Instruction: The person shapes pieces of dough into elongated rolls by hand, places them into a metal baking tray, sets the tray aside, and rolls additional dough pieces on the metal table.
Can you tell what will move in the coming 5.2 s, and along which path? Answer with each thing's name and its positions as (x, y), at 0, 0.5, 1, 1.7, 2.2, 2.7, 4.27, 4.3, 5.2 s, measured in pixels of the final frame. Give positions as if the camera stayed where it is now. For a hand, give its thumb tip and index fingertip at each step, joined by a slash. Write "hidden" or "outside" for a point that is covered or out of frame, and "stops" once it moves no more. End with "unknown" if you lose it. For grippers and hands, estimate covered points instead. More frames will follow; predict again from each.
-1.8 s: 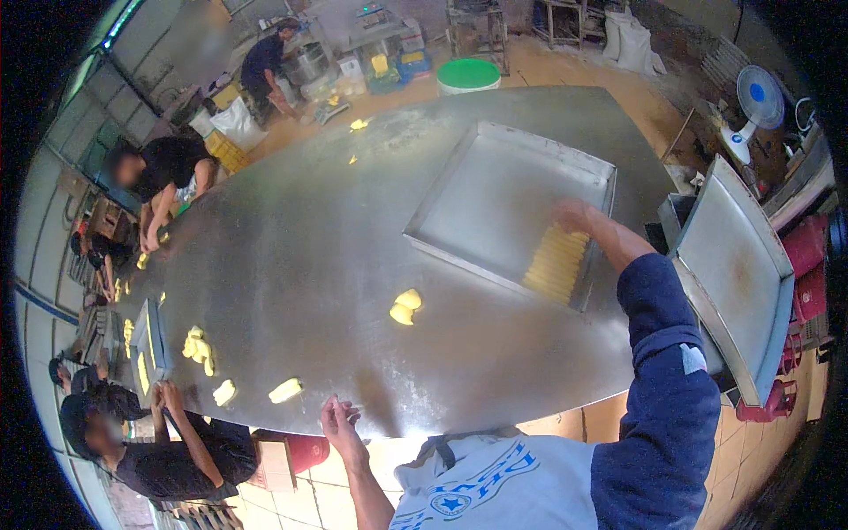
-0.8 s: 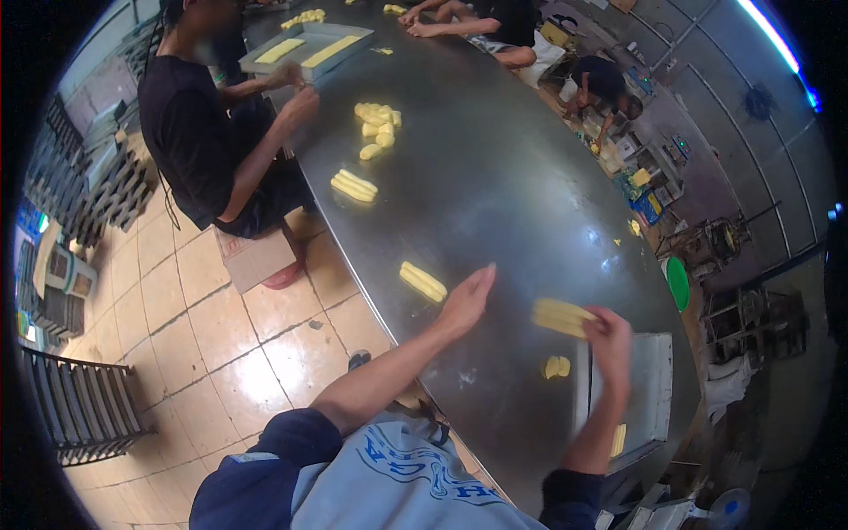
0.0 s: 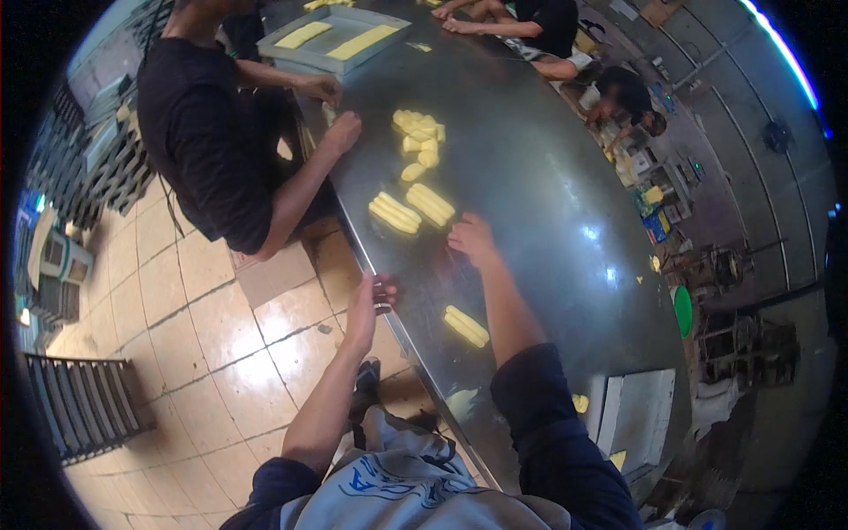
bunch of three yellow dough rolls: (619, 466) (619, 466) (611, 461) (617, 466) (652, 450) (511, 326) (392, 242) stops
bunch of three yellow dough rolls: (612, 468) (612, 468) (612, 468) (612, 468) (612, 468) hidden (606, 468) (606, 468) (646, 459)
left hand: (365, 272)/(388, 279) (413, 316)/(419, 315) (484, 386)/(480, 379) (483, 393)/(481, 387) (557, 399)/(551, 382) (486, 284)/(491, 309) (493, 341)/(489, 329) (495, 345)/(492, 333) (536, 373)/(528, 363)
right hand: (455, 223)/(458, 214) (615, 388)/(618, 381) (616, 452)/(617, 442) (623, 462)/(624, 451) (656, 449)/(662, 437) (533, 330)/(535, 316) (608, 457)/(606, 446) (606, 457)/(604, 447) (651, 455)/(654, 449)

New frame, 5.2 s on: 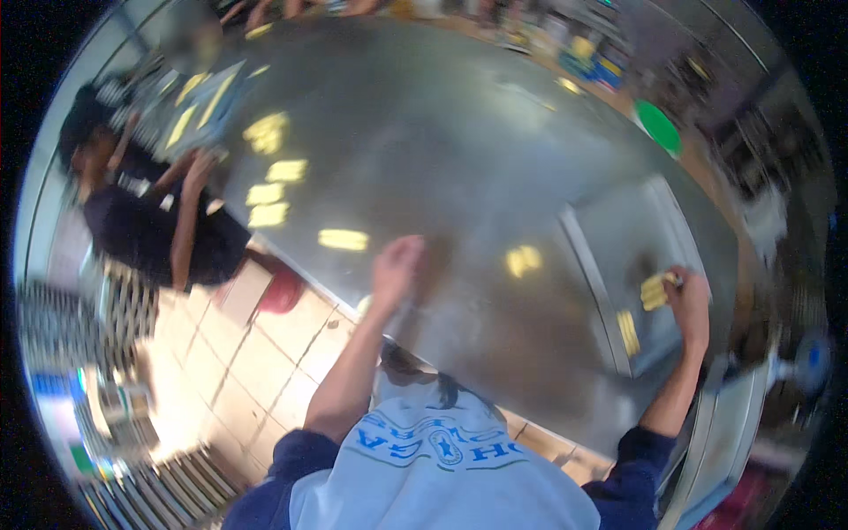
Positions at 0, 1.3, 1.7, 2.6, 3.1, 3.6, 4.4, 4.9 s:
bunch of three yellow dough rolls: (656, 290) (296, 144) stops
bunch of three yellow dough rolls: (629, 331) (629, 331) (629, 331) (626, 340) (651, 336) (532, 282) (335, 156) (306, 130)
left hand: (416, 244)/(416, 241) (227, 281)/(243, 273) (244, 276)/(257, 271) (353, 280)/(363, 278) (359, 288)/(369, 284) (487, 243)/(499, 251) (232, 298)/(248, 290) (228, 314)/(245, 308)
right hand: (666, 283)/(667, 273) (314, 140)/(318, 130) (417, 184)/(424, 169) (616, 327)/(608, 312) (654, 323)/(654, 311) (559, 269)/(557, 258) (350, 137)/(353, 133) (349, 135)/(354, 125)

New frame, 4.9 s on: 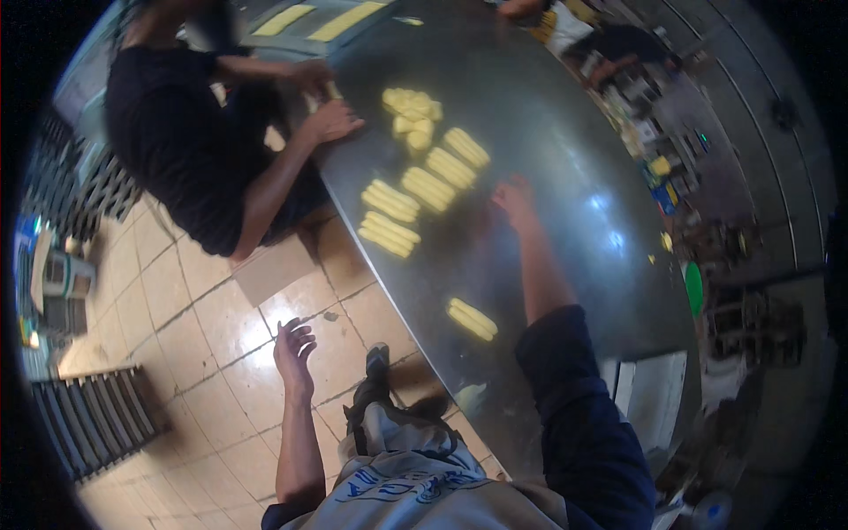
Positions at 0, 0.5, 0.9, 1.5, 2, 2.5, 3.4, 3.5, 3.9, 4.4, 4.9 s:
single yellow dough roll: hidden hidden hidden (616, 458) (581, 439) (560, 411) (480, 299) (480, 301) (481, 305) (479, 315) (483, 292)
single yellow dough roll: hidden hidden hidden (616, 459) (598, 456) (583, 462) stops
left hand: (279, 325)/(299, 321) (407, 296)/(414, 290) (553, 392)/(549, 385) (567, 422)/(561, 408) (591, 433)/(588, 421) (570, 411)/(563, 392) (462, 286)/(463, 280) (462, 288)/(463, 284) (461, 307)/(465, 290) (465, 329)/(479, 303) (448, 303)/(440, 263)
right hand: (499, 184)/(506, 173) (606, 424)/(604, 421) (612, 442)/(611, 439) (616, 457)/(622, 451) (606, 459)/(609, 451) (569, 438)/(580, 424) (502, 313)/(505, 303) (503, 316)/(506, 306) (499, 327)/(504, 315) (474, 338)/(488, 308) (498, 296)/(502, 283)

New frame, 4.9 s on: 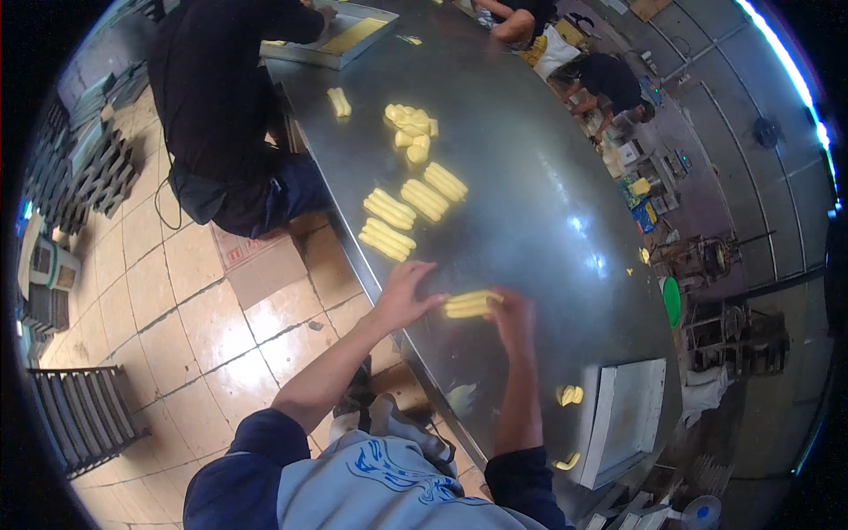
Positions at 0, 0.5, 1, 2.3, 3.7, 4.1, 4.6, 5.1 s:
single yellow dough roll: (473, 297) (383, 156) stops
pair of yellow dough rolls: (470, 309) (375, 160) stops
piece of yellow dough: (564, 396) (564, 396) (564, 396) (537, 435) (498, 462) stops
left hand: (442, 305)/(435, 268) (391, 306)/(382, 287) (464, 331)/(462, 315) (555, 447)/(554, 436) (513, 465)/(523, 448) stops
right hand: (488, 300)/(492, 288) (418, 202)/(433, 181) (571, 395)/(575, 396) (556, 449)/(558, 439) (510, 477)/(534, 475) (507, 475)/(538, 469) (513, 480)/(541, 483) (519, 478)/(525, 482)

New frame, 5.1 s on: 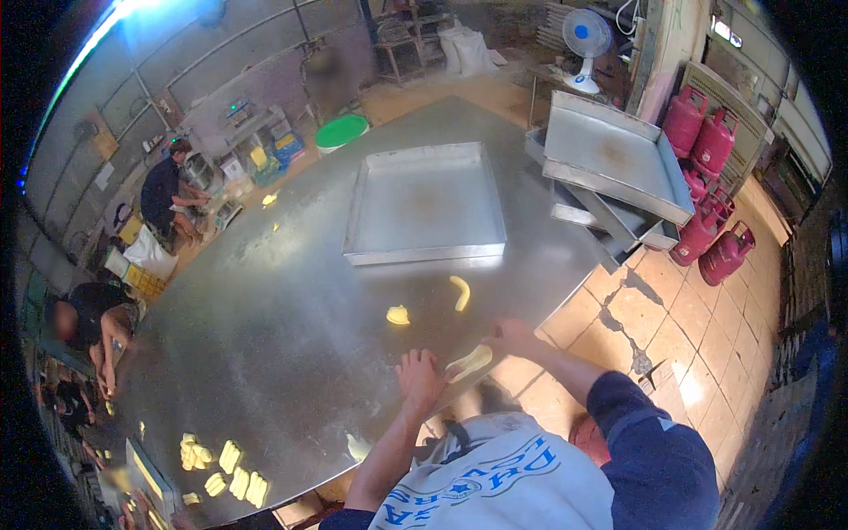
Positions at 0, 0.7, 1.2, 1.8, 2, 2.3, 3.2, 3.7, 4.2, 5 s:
left hand: (457, 369)/(433, 362) (455, 369)/(433, 361) (451, 370)/(429, 362) (449, 372)/(428, 364) (448, 371)/(426, 362) (446, 370)/(427, 363) (461, 366)/(429, 358) (451, 369)/(434, 364) (458, 355)/(434, 352) (440, 356)/(428, 350)
right hand: (482, 350)/(496, 332) (481, 350)/(490, 316) (475, 352)/(484, 310) (477, 356)/(488, 315) (475, 354)/(487, 318) (485, 341)/(494, 323) (478, 356)/(482, 308) (491, 357)/(490, 310) (469, 352)/(480, 307) (474, 337)/(482, 310)

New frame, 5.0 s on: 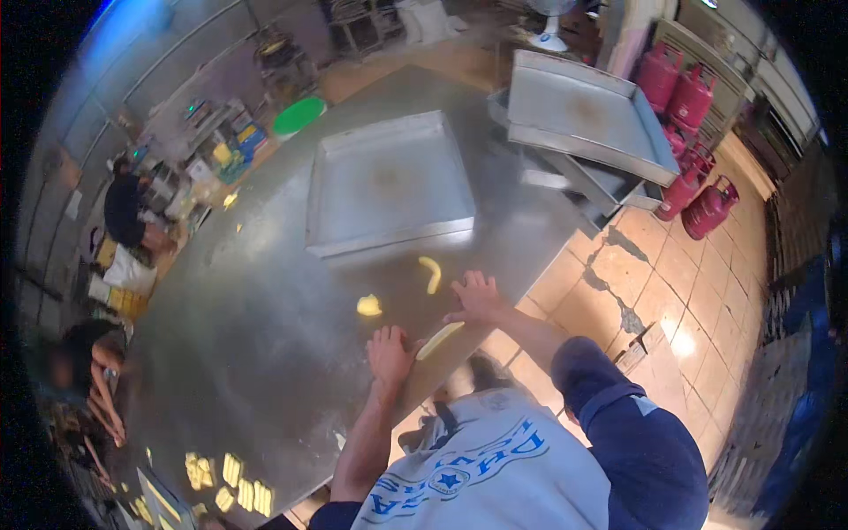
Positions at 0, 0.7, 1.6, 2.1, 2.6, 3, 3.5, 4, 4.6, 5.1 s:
single yellow dough roll: (433, 273) (428, 266) (409, 305) (411, 319) (412, 327) (391, 328) stops
piece of yellow dough: (440, 339) (422, 325) (420, 326) (420, 326) (419, 332) (396, 335) stops
piece of yellow dough: (368, 306) (368, 306) (368, 306) (368, 306) (368, 306) (371, 307) (364, 354) (394, 337) (394, 343) (434, 345)
left hand: (418, 343)/(405, 338) (405, 337)/(392, 319) (397, 320)/(397, 315) (400, 329)/(396, 323) (414, 340)/(403, 325) (389, 342)/(373, 331) (356, 345)/(356, 340) (380, 331)/(384, 318) (377, 349)/(382, 335) (426, 342)/(423, 335)
right hand: (451, 319)/(457, 289) (432, 289)/(445, 285) (432, 289)/(427, 283) (446, 307)/(438, 299) (445, 317)/(434, 303) (390, 303)/(373, 294) (370, 359)/(345, 338) (390, 329)/(385, 324) (393, 334)/(388, 324) (438, 330)/(436, 328)

